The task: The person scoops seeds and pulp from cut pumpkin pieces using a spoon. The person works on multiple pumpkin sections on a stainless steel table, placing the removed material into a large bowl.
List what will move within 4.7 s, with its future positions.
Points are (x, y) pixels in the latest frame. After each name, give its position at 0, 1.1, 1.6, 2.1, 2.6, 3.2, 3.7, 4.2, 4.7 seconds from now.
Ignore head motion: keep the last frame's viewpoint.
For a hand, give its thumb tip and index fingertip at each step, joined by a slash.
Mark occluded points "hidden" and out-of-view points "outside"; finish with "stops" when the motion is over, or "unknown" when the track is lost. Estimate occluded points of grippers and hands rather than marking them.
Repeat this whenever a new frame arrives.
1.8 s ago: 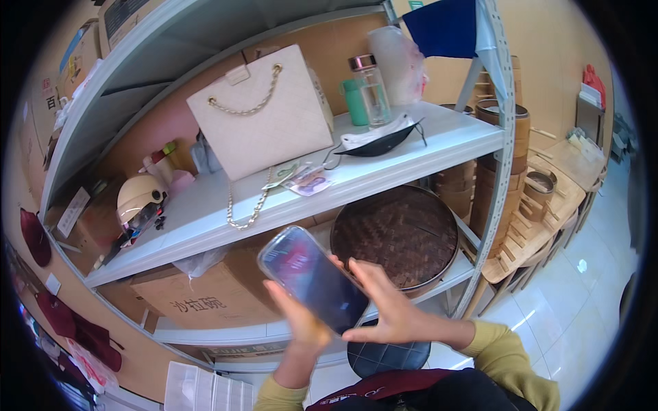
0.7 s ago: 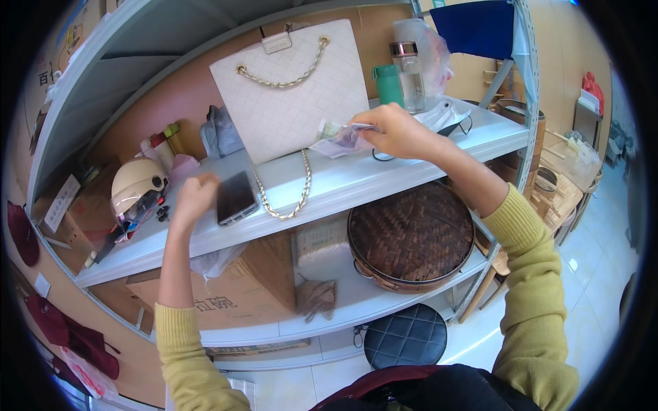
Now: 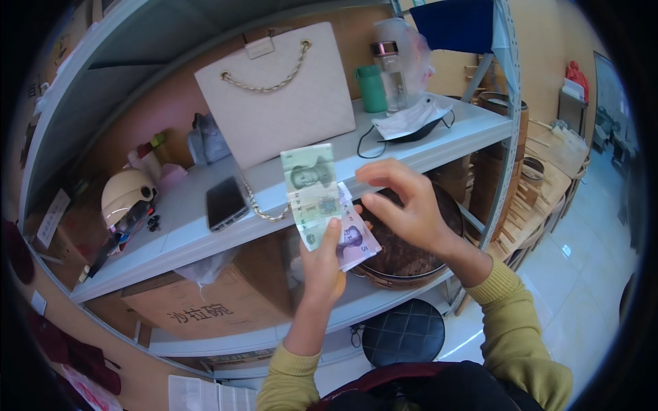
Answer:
bunch of banknotes: (327, 209) (383, 240) (376, 245) (332, 251) (369, 238) (379, 243) (417, 241) (466, 255) (482, 265)
left hand: (338, 219)/(338, 203) (390, 256)/(369, 222) (365, 231)/(356, 204) (296, 222)/(299, 211) (333, 227)/(337, 206) (369, 230)/(381, 212) (410, 233)/(423, 221) (469, 244)/(473, 231) (486, 255)/(491, 250)
right hand: (363, 199)/(361, 169) (387, 225)/(376, 219) (372, 239)/(377, 177) (367, 272)/(357, 249) (387, 252)/(376, 222) (402, 263)/(387, 237) (440, 249)/(441, 234) (506, 244)/(519, 213) (526, 219)/(527, 208)

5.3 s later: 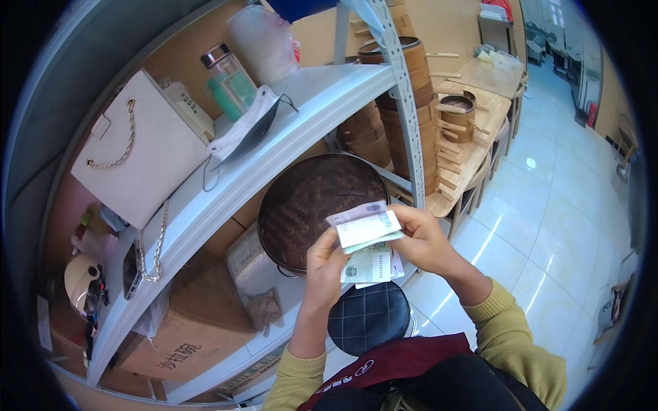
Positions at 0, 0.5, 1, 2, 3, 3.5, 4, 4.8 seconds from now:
bunch of banknotes: (368, 241) (344, 233) (310, 240) (111, 128) (168, 248) (126, 196) hidden hidden
white handbag with chain straps: (139, 150) (139, 150) (139, 150) (143, 155) (154, 172) (161, 191) (167, 194) (172, 192)
left hand: (350, 243)/(357, 226) (329, 227)/(336, 215) (299, 239)/(304, 240) (79, 132)/(79, 124) (99, 129)/(94, 127) (102, 144)/(96, 140) (104, 168)/(106, 149) (98, 180)/(99, 148)
right hand: (382, 232)/(369, 230) (378, 199)/(354, 168) (317, 233)/(321, 231) (106, 124)/(108, 111) (172, 239)/(167, 232) (129, 200)/(127, 190) (141, 188)/(134, 180) (140, 181)/(139, 173)

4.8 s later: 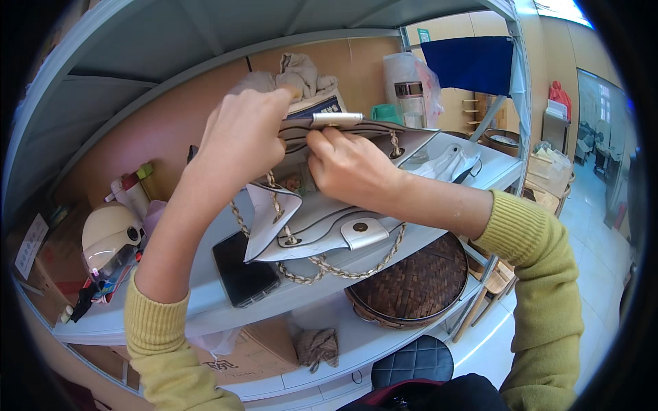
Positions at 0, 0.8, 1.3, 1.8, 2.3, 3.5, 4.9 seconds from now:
black smartphone: (245, 270) (245, 270) (245, 270) (245, 270) (245, 270) (245, 270) (292, 319)
bunch of banknotes: hidden (309, 157) (327, 155) (323, 164) hidden hidden hidden
white handbag with chain straps: (319, 197) (325, 195) (322, 196) (331, 205) (331, 208) (321, 203) (325, 186)
left hand: (266, 133)/(288, 97) (267, 136)/(291, 102) (268, 136)/(288, 100) (271, 129)/(296, 95) (277, 138)/(301, 112) (264, 131)/(297, 78) (250, 120)/(273, 69)
right hand: (328, 169)/(330, 159) (320, 156)/(320, 152) (344, 163)/(344, 160) (350, 187)/(342, 173) (340, 172)/(339, 168) (321, 162)/(318, 154) (370, 324)/(349, 316)

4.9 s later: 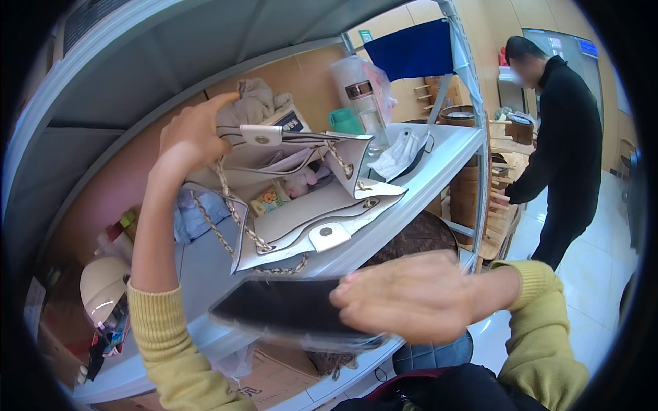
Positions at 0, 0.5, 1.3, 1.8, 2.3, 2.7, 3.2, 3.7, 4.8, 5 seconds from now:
black smartphone: (298, 310) hidden hidden (317, 192) hidden hidden hidden hidden hidden hidden
white handbag with chain straps: (300, 195) (300, 189) (335, 193) (295, 185) (268, 172) (273, 148) (357, 130) hidden hidden hidden
left hand: (220, 148)/(232, 97) (226, 145)/(240, 98) (322, 139)/(304, 138) (263, 124)/(251, 120) (236, 132)/(236, 99) (235, 191)/(244, 158) (366, 161)/(356, 135) (545, 196)/(553, 192) (553, 117)/(552, 118) (560, 106)/(558, 106)
right hand: (371, 300)/(348, 293) (278, 216)/(278, 211) (295, 204)/(298, 206) (344, 247)/(341, 229) (254, 105)/(241, 97) (286, 184)/(274, 157) (530, 254)/(527, 244) (551, 200)/(548, 186) (564, 109)/(564, 109) (566, 113)/(565, 113)

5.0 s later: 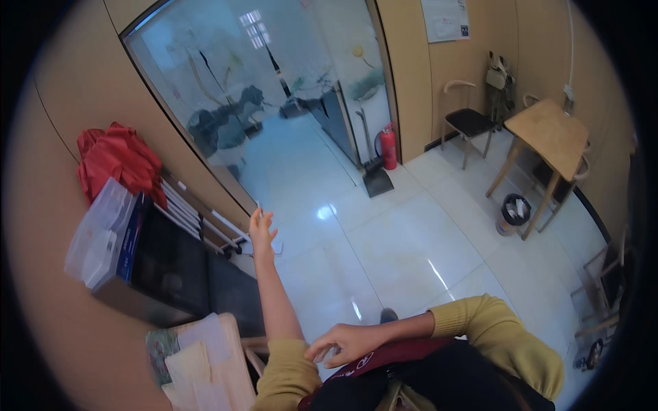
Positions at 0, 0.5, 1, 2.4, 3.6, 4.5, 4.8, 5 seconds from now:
lotus-print door curtain: (206, 87) (206, 87) (187, 100) hidden hidden hidden hidden hidden
left hand: (268, 219)/(263, 216) (250, 168)/(243, 159) (213, 103)/(204, 101) (237, 87)/(237, 87) (241, 77)/(239, 78) (277, 61)/(279, 60) (287, 59)/(289, 57) (293, 58)/(295, 58)
right hand: (332, 360)/(320, 357) (289, 146)/(290, 147) (303, 120)/(303, 122) (248, 85)/(248, 87) (273, 74)/(274, 74) (285, 62)/(286, 62) stops

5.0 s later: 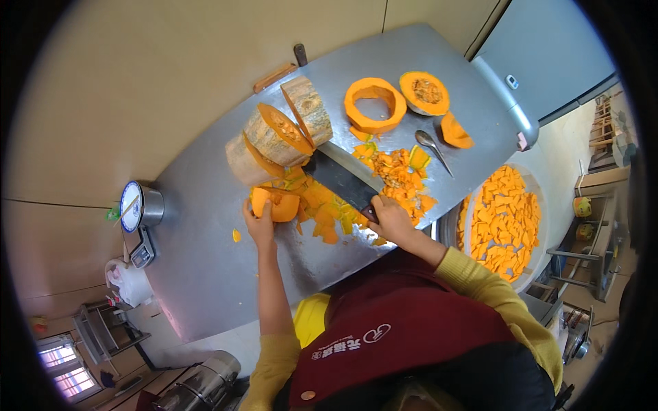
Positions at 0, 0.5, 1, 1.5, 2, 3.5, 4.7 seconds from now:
peeled pumpkin end piece: (275, 204) (283, 219) (345, 172) (347, 178) (346, 174) (344, 174) (350, 167)
metal spoon: (432, 148) (427, 143) (379, 142) (383, 149) (385, 163) (360, 174) (366, 172)
left hand: (268, 206)/(251, 201) (277, 225)/(277, 211) (323, 184)/(337, 166) (334, 181)/(355, 164) (323, 168)/(344, 160) (329, 163)/(338, 159) (340, 159)/(339, 144)
right hand: (370, 225)/(376, 206) (440, 156)/(437, 146) (358, 174)/(356, 155) (393, 149)/(393, 177) (387, 165)/(384, 169) (379, 178)/(374, 171) (364, 180)/(360, 179)

